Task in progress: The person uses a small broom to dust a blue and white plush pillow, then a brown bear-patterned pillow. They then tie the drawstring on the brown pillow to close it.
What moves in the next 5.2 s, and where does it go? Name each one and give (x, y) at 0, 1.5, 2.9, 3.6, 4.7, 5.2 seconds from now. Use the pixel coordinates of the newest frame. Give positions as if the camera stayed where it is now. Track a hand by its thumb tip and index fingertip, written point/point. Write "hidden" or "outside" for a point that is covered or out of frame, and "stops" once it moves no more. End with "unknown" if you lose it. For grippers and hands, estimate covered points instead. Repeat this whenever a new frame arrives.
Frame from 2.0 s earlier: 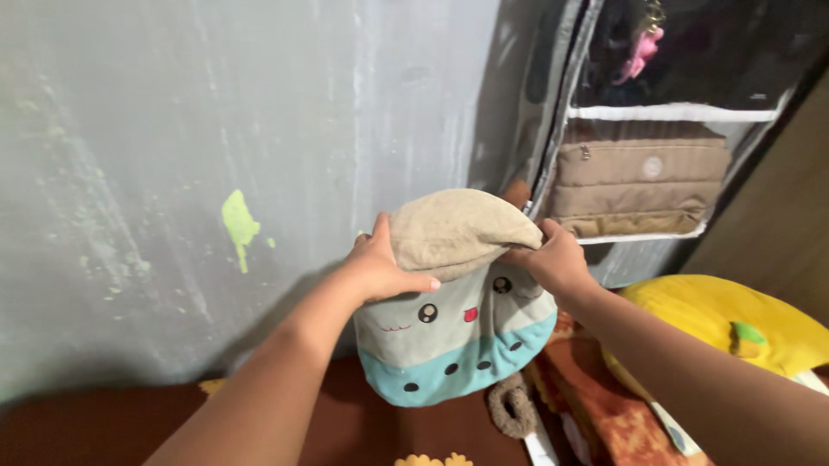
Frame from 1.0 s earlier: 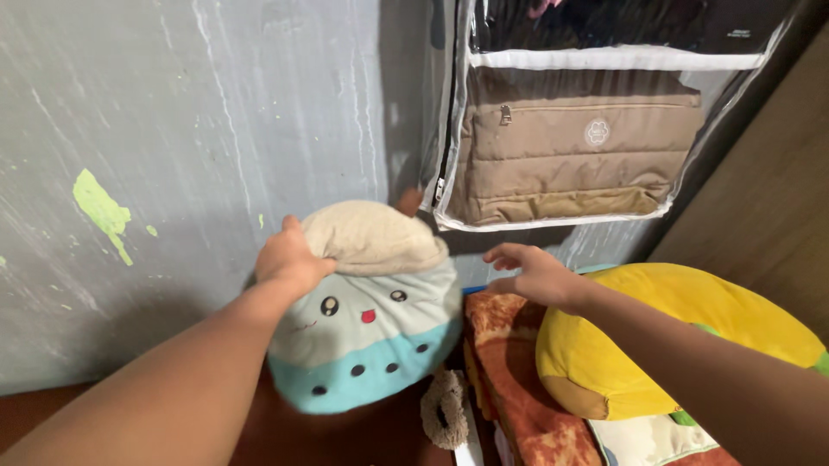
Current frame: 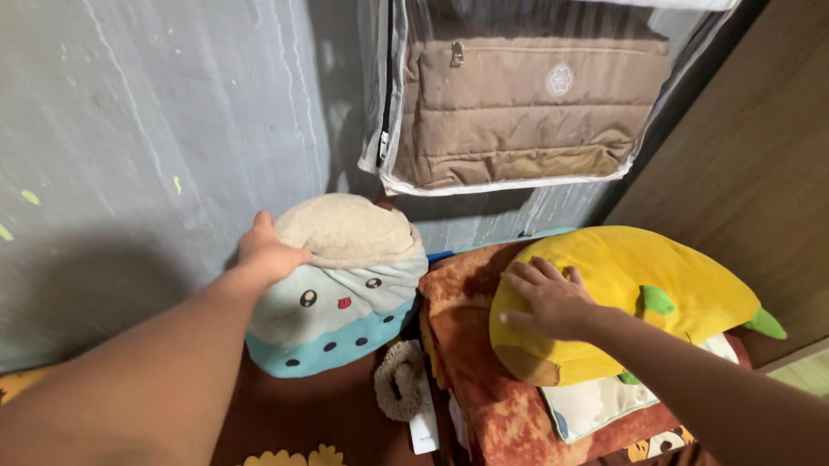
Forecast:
blue and white boba plush pillow: (337, 287) (334, 263) stops
left hand: (308, 256)/(272, 221) outside/(95, 451) outside unknown
right hand: (501, 320)/(503, 268) outside/(334, 437) outside outside outside outside

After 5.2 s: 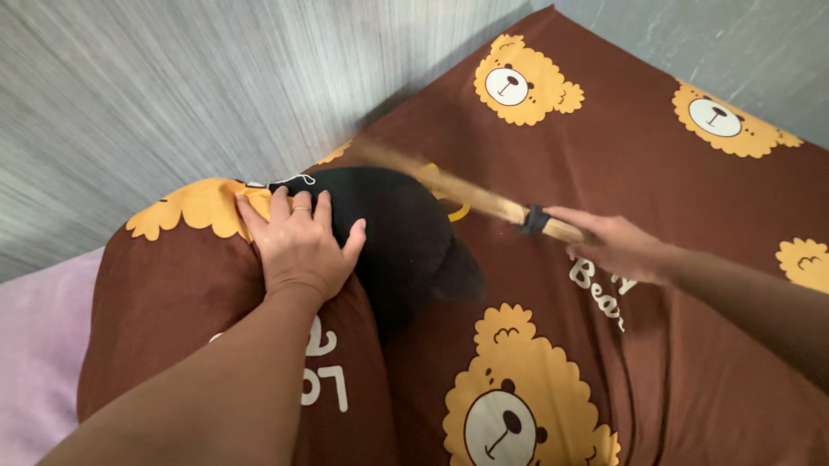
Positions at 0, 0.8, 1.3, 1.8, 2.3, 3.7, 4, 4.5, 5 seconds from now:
small stick broom: (473, 197) (647, 151) (492, 217) (574, 226) outside outside (600, 378) (698, 403) (823, 332)
left hand: (359, 223)/(321, 194) (361, 220)/(320, 196) (357, 229)/(317, 204) (355, 234)/(316, 211) (353, 231)/(312, 210) (344, 211)/(306, 194) (558, 246)/(530, 216) (694, 346)/(652, 281) (608, 351)/(564, 285)
right hand: (577, 247)/(564, 213) (658, 239)/(688, 198) (592, 318)/(591, 280) (595, 328)/(598, 306) outside outside outside outside/(784, 465) (804, 443)/(794, 423)

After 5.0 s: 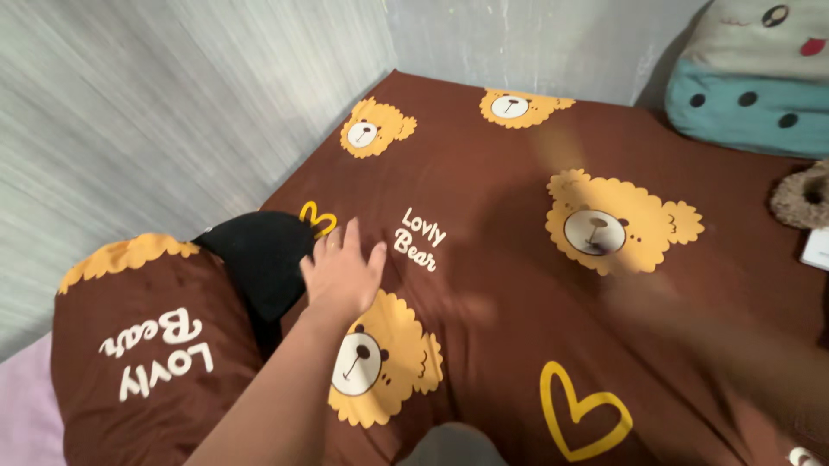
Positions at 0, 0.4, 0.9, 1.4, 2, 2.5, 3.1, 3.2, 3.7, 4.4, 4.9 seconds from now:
small stick broom: (576, 194) (474, 175) (390, 197) (323, 201) (334, 211) (410, 139) (389, 168) (341, 203) (317, 269) stops
brown bear-patterned bolster pillow: (155, 356) (155, 356) (155, 356) (155, 356) (155, 356) (155, 356) (155, 356) (155, 356) (179, 375) (168, 397) (65, 398)
left hand: (381, 249)/(348, 220) (286, 266)/(252, 237) (239, 282)/(190, 253) (246, 270)/(194, 248) (248, 271)/(196, 247) (245, 272)/(195, 247) (246, 272)/(193, 244) (244, 270)/(195, 240) (149, 313)/(105, 314) (159, 419)/(168, 420) (103, 287)/(97, 289)
right hand: (606, 279)/(607, 271) (576, 244)/(567, 222) (508, 214)/(521, 205) (424, 208)/(416, 195) (415, 224)/(408, 211) (459, 191)/(468, 177) (445, 215)/(451, 209) (425, 246)/(414, 220) (375, 223)/(370, 178) (411, 219)/(413, 156) (374, 156)/(392, 75)

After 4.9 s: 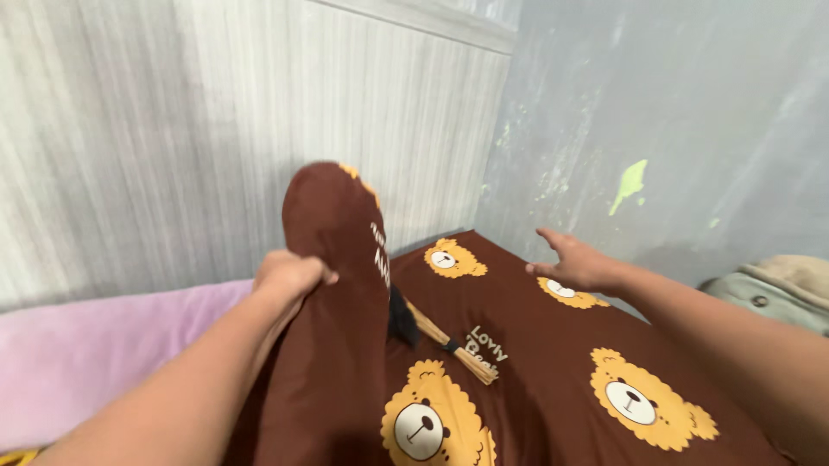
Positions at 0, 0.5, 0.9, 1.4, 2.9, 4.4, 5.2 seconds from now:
brown bear-patterned bolster pillow: (330, 330) (509, 213) (675, 265) (652, 316) (527, 352) (591, 355) (599, 341)
left hand: (329, 278)/(312, 278) (503, 47)/(492, 39) (573, 49)/(561, 40) (560, 95)/(540, 99) (503, 429)/(501, 417) (626, 390)/(623, 288) (602, 329)/(616, 294)
right hand: (530, 269)/(543, 232) (598, 287)/(624, 252) outside/(797, 413) (821, 449)/(787, 436) (659, 418)/(653, 419) (719, 280)/(704, 300) (726, 314)/(715, 331)

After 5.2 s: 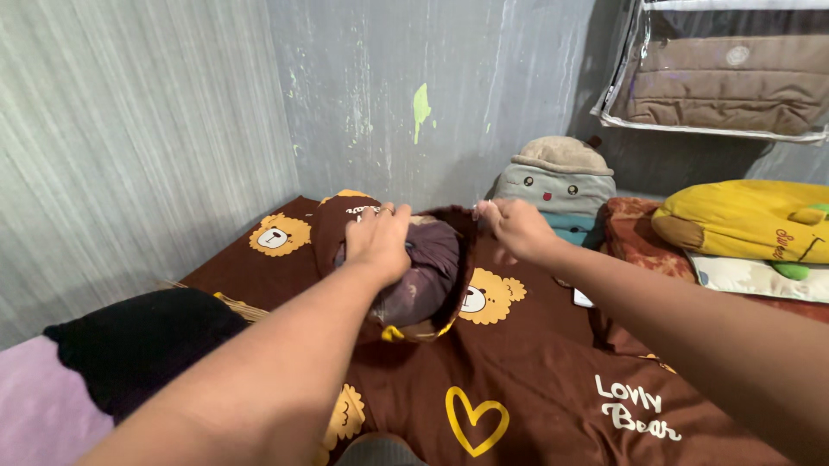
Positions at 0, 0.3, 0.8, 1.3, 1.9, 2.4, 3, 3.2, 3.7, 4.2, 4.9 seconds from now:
brown bear-patterned bolster pillow: (395, 269) (397, 270) (393, 266) (393, 266) (386, 267) (377, 265) (375, 267) (375, 262) (396, 260) (394, 265) (396, 253)
left hand: (398, 257)/(400, 220) (414, 263)/(412, 223) (393, 260)/(385, 218) (378, 244)/(349, 210) (394, 247)/(371, 214) (394, 256)/(373, 220) (412, 268)/(399, 236) (422, 265)/(410, 228) (449, 262)/(431, 225) (433, 272)/(417, 228) (425, 273)/(368, 254)
right hand: (482, 206)/(483, 222) (517, 158)/(499, 180) (495, 109)/(492, 129) (548, 127)/(559, 137) (443, 279)/(456, 259) (449, 228)/(450, 249) (442, 189)/(474, 203) (459, 176)/(495, 187) (484, 166)/(524, 178) (519, 138)/(555, 150) (478, 171)/(528, 184)

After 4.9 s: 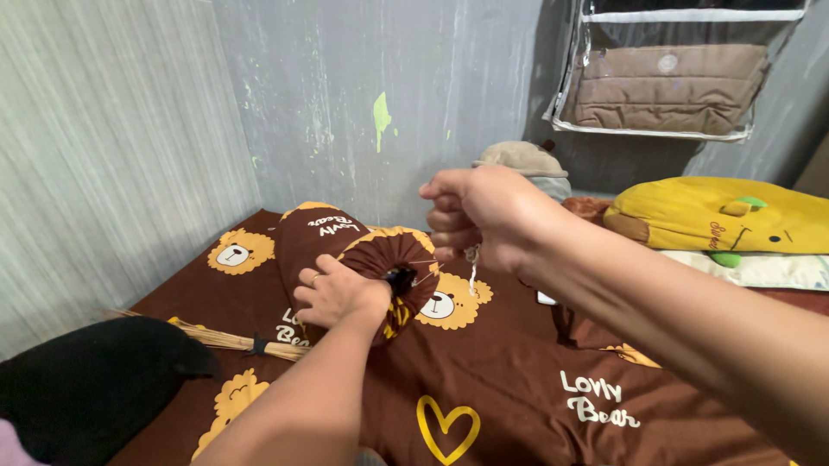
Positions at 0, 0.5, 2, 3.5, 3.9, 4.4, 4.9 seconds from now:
brown bear-patterned bolster pillow: (356, 269) (350, 283) (403, 339) (387, 346) (395, 341) (404, 348) (403, 344)
left hand: (388, 286)/(330, 271) (445, 289)/(440, 288) (438, 176)/(446, 222) (375, 203)/(368, 215) (400, 230)/(389, 223) (445, 210)/(446, 210) (426, 217)/(424, 216)
right hand: (429, 185)/(475, 195) (451, 174)/(493, 182) (476, 232)/(486, 225) (484, 245)/(468, 244) (448, 245)/(450, 247) (472, 206)/(466, 201) (444, 211)/(441, 212)

